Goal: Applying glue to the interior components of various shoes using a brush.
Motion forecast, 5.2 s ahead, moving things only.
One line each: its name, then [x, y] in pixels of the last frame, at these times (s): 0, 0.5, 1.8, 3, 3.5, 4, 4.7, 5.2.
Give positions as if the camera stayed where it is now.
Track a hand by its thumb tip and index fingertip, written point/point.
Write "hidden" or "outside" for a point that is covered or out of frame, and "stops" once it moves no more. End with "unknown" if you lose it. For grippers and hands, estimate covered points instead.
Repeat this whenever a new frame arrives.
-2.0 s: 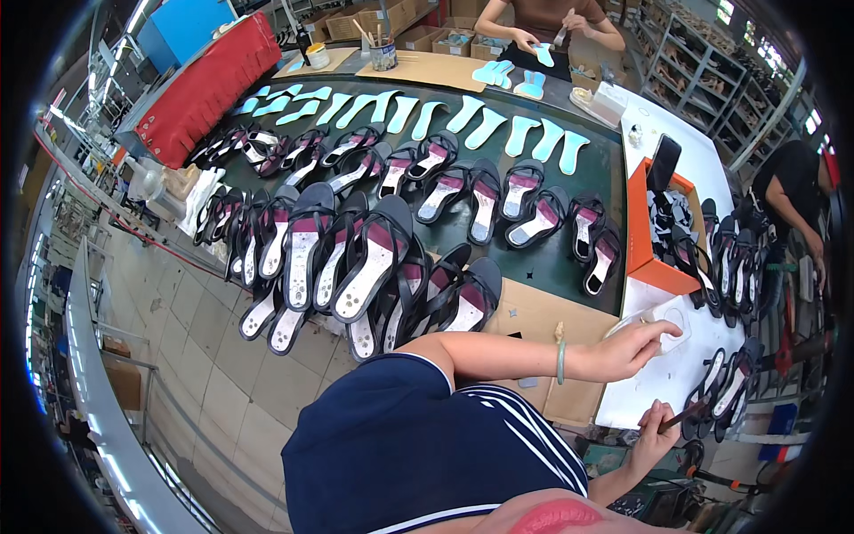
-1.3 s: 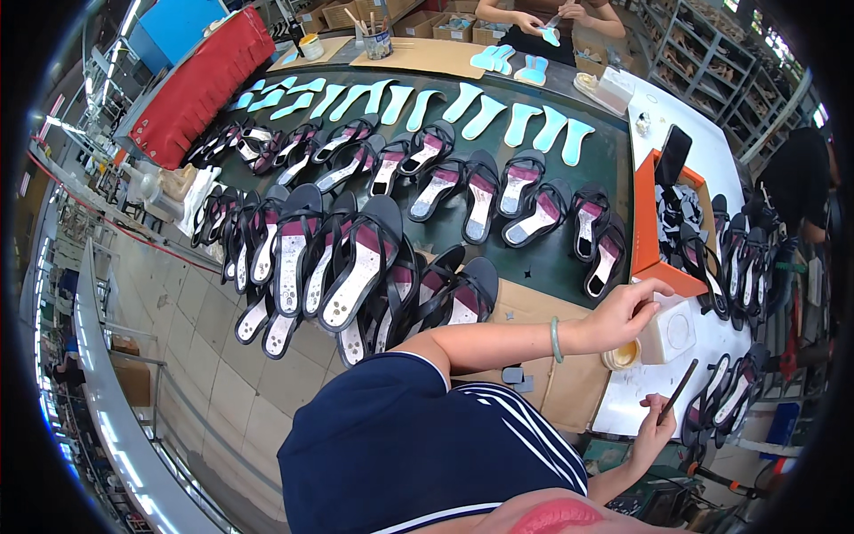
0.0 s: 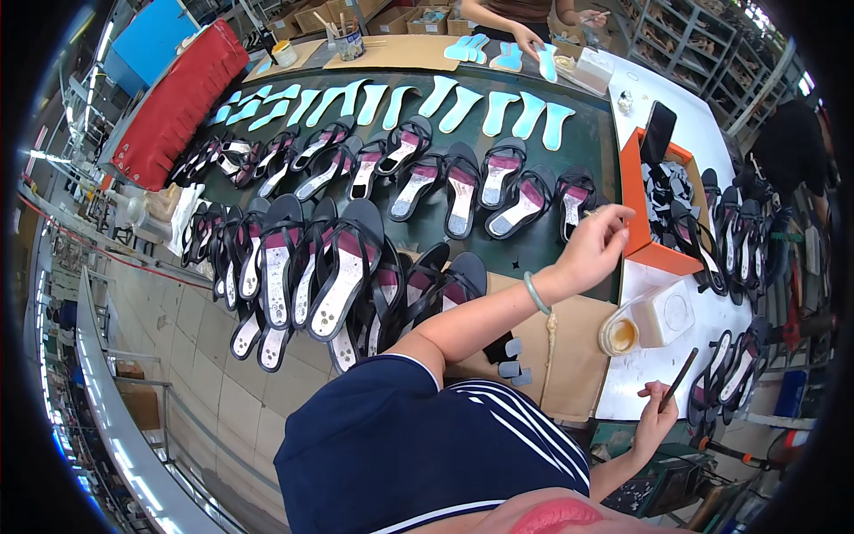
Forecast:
long-handled glue brush: [678, 380] [676, 377] [703, 470] [719, 394] [710, 384] [661, 367] [672, 385] [683, 372]
black strappy heeled sandal: [710, 379] [710, 379] [710, 379] [699, 408] [579, 218] [559, 177] [554, 182] [596, 246]
left hand: [624, 235]/[631, 217] [629, 274]/[636, 257] [609, 288]/[631, 294] [655, 439]/[688, 377] [574, 202]/[600, 218] [531, 155]/[564, 147] [518, 149]/[553, 150] [588, 212]/[617, 237]
right hand: [659, 384]/[649, 388] [657, 381]/[649, 387] [716, 452]/[713, 437] [722, 419]/[735, 406] [720, 370]/[697, 345] [640, 347]/[636, 347] [684, 380]/[671, 373] [701, 378]/[689, 358]

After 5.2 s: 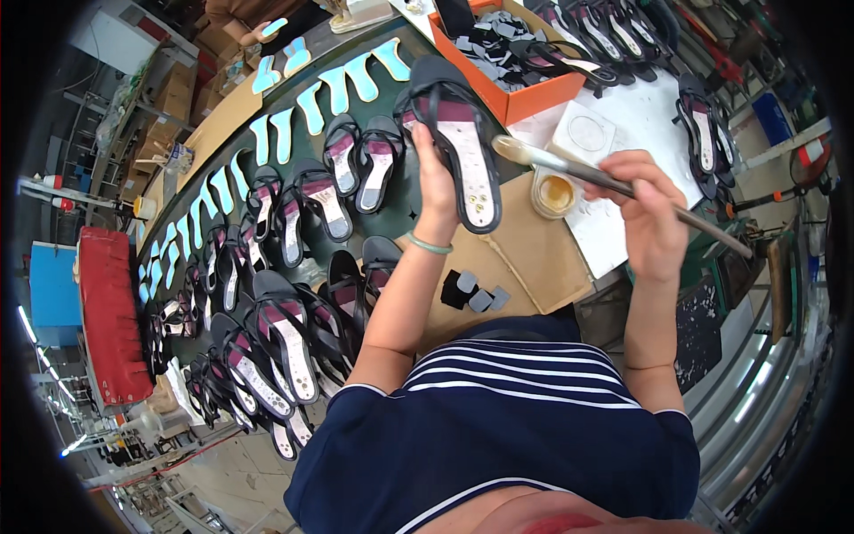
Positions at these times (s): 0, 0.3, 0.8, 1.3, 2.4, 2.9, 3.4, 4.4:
long-handled glue brush: [621, 191] [556, 200] [531, 192] [526, 188] [530, 185] [527, 162] [568, 139] [562, 203]
black strappy heeled sandal: [456, 144] [472, 153] [464, 144] [460, 141] [463, 143] [470, 145] [473, 143] [441, 118]
left hand: [416, 126]/[465, 120] [439, 135]/[468, 127] [424, 133]/[443, 113] [415, 136]/[434, 116] [424, 132]/[452, 115] [422, 129]/[465, 109] [415, 126]/[463, 105] [371, 100]/[414, 65]
right hand: [646, 181]/[614, 172] [523, 176]/[518, 165] [510, 172]/[505, 148] [510, 165]/[507, 145] [503, 162]/[496, 141] [508, 151]/[498, 132] [534, 134]/[520, 121] [543, 192]/[532, 181]

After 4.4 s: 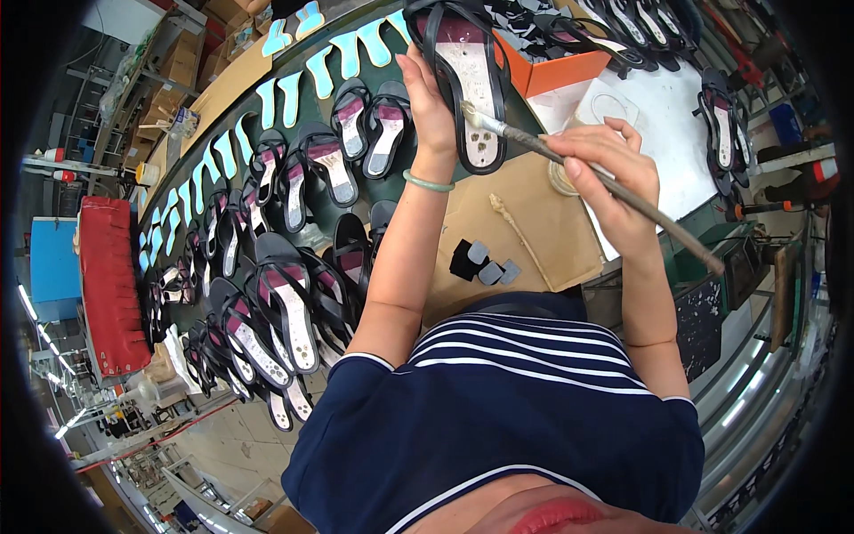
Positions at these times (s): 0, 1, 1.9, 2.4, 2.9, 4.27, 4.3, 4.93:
long-handled glue brush: [590, 176] [600, 87] [631, 73] [564, 130] [551, 145] [519, 177] [523, 177] [569, 212]
black strappy heeled sandal: [464, 80] [519, 112] [525, 141] [483, 83] [466, 87] [420, 79] [420, 79] [422, 91]
left hand: [392, 57]/[440, 25] [512, 34]/[561, 66] [532, 80]/[555, 120] [426, 66]/[491, 55] [415, 82]/[464, 55] [400, 107]/[430, 72] [399, 107]/[429, 72] [387, 116]/[418, 65]
right hand: [571, 163]/[560, 151] [588, 121]/[555, 121] [618, 108]/[602, 100] [537, 108]/[533, 84] [525, 118]/[525, 95] [491, 134]/[501, 124] [493, 134]/[502, 125] [537, 172]/[545, 164]

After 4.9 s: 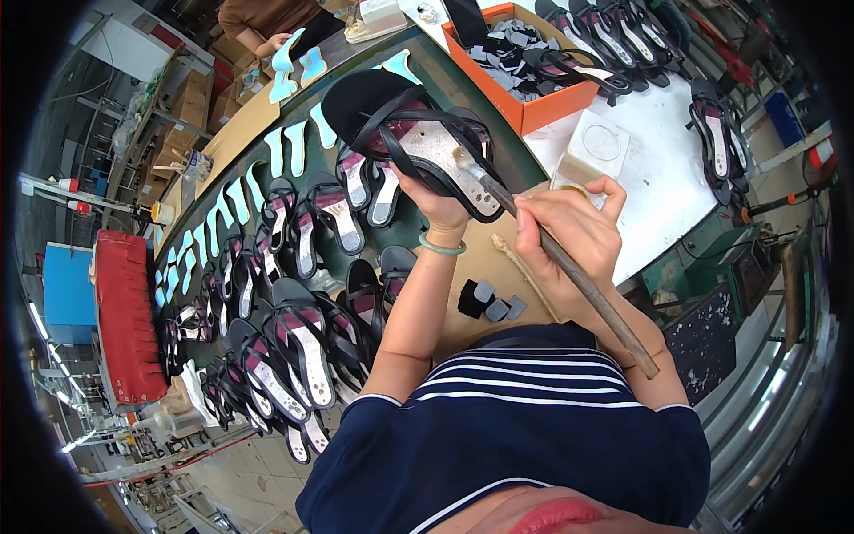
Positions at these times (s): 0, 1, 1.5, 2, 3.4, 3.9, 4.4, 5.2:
long-handled glue brush: [554, 254] [594, 259] [575, 178] [515, 233] [456, 186] [674, 192] [620, 251] [541, 277]
black strappy heeled sandal: [416, 144] [397, 145] [447, 153] [328, 161] [460, 157] [440, 156] [442, 147] [394, 154]
small grey heel pad: [484, 291] [484, 291] [484, 291] [484, 291] [456, 232] [448, 220] [478, 208] [468, 204]
left hand: [386, 171]/[411, 119] [359, 166]/[379, 126] [409, 163]/[450, 130] [286, 170]/[308, 132] [415, 133]/[466, 132] [398, 136]/[449, 128] [395, 143]/[435, 118] [358, 174]/[391, 127]
right hand: [522, 219]/[529, 211] [555, 241]/[558, 237] [530, 165]/[534, 170] [535, 252]/[528, 241] [469, 220]/[473, 201] [694, 137]/[644, 116] [614, 247]/[606, 231] [523, 258]/[523, 241]

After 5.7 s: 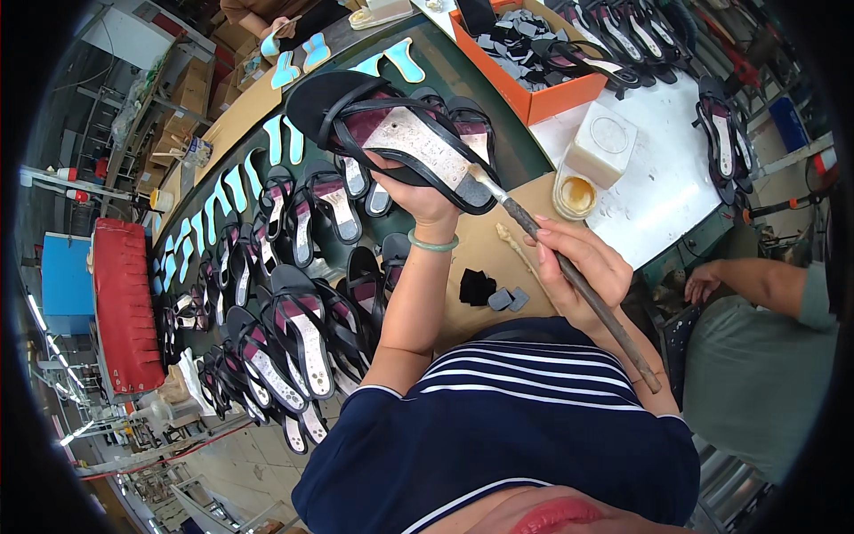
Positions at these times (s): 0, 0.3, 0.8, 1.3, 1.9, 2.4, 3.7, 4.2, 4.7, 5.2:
long-handled glue brush: [563, 270] [566, 270] [568, 273] [719, 246] [726, 255] [717, 242] [695, 207] [722, 192] [737, 150] [736, 150]
black strappy heeled sandal: [396, 139] [399, 139] [395, 140] [425, 144] [486, 154] [535, 68] [537, 78] stops
black strappy heeled sandal: [719, 136] [719, 136] [719, 136] [719, 136] [719, 136] [719, 136] [686, 133] [645, 139] stops
black strappy heeled sandal: hidden hidden hidden hidden hidden hidden [679, 154] [651, 175] stops
stacked pair of black sandals: hidden hidden hidden hidden [754, 145] [754, 145] [754, 145] [754, 145] [733, 122] [722, 129]
small grey heel pad: [472, 191] [475, 191] [471, 191] [463, 181] [507, 203] [549, 83] [557, 94] stops
left hand: [359, 160]/[391, 112] [360, 160]/[395, 112] [357, 158]/[389, 112] [378, 139]/[416, 113] [445, 140]/[495, 139] [507, 43]/[542, 45] [469, 118]/[477, 108] [446, 126]/[456, 118] [433, 139]/[440, 132] [467, 140]/[474, 134]
right hand: [543, 249]/[546, 235] [542, 247]/[545, 232] [548, 251]/[549, 236] [760, 270]/[744, 251] [712, 227]/[694, 238] [706, 214]/[688, 225] [688, 180]/[688, 181] [720, 164]/[714, 169] [720, 148]/[742, 143] [722, 160]/[726, 151]

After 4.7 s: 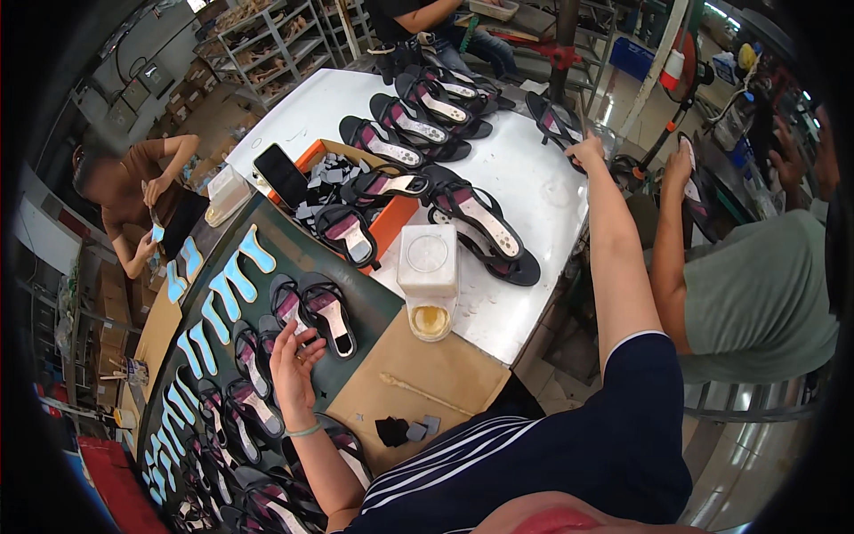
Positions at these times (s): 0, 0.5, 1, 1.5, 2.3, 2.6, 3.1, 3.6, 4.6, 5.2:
long-handled glue brush: [584, 140] [582, 143] [569, 144] [507, 159] [478, 262] [484, 291] [492, 275] [514, 295] [400, 342] [380, 340]
black strappy heeled sandal: [478, 215] [478, 215] [478, 215] [478, 215] [321, 312] [261, 331] [280, 323] [295, 308] [351, 292] [351, 285]
stacked pair of black sandals: [558, 128] [551, 143] [540, 138] [491, 173] [480, 199] stops
left hand: [289, 336]/[296, 322] [315, 324]/[323, 310] [297, 339]/[304, 325] [313, 330]/[320, 312] [272, 352]/[309, 311] [216, 375]/[235, 323] [222, 352]/[242, 317] [238, 345]/[260, 311] [270, 338]/[306, 298] [270, 334]/[307, 290]
right hand: [567, 153]/[587, 130] [574, 163]/[574, 151] [563, 165]/[571, 152] [500, 186]/[512, 179] [442, 240]/[414, 250] [446, 293]/[451, 307] [460, 279]/[451, 289] [491, 294]/[482, 309] [369, 329]/[357, 316] [352, 323]/[343, 310]

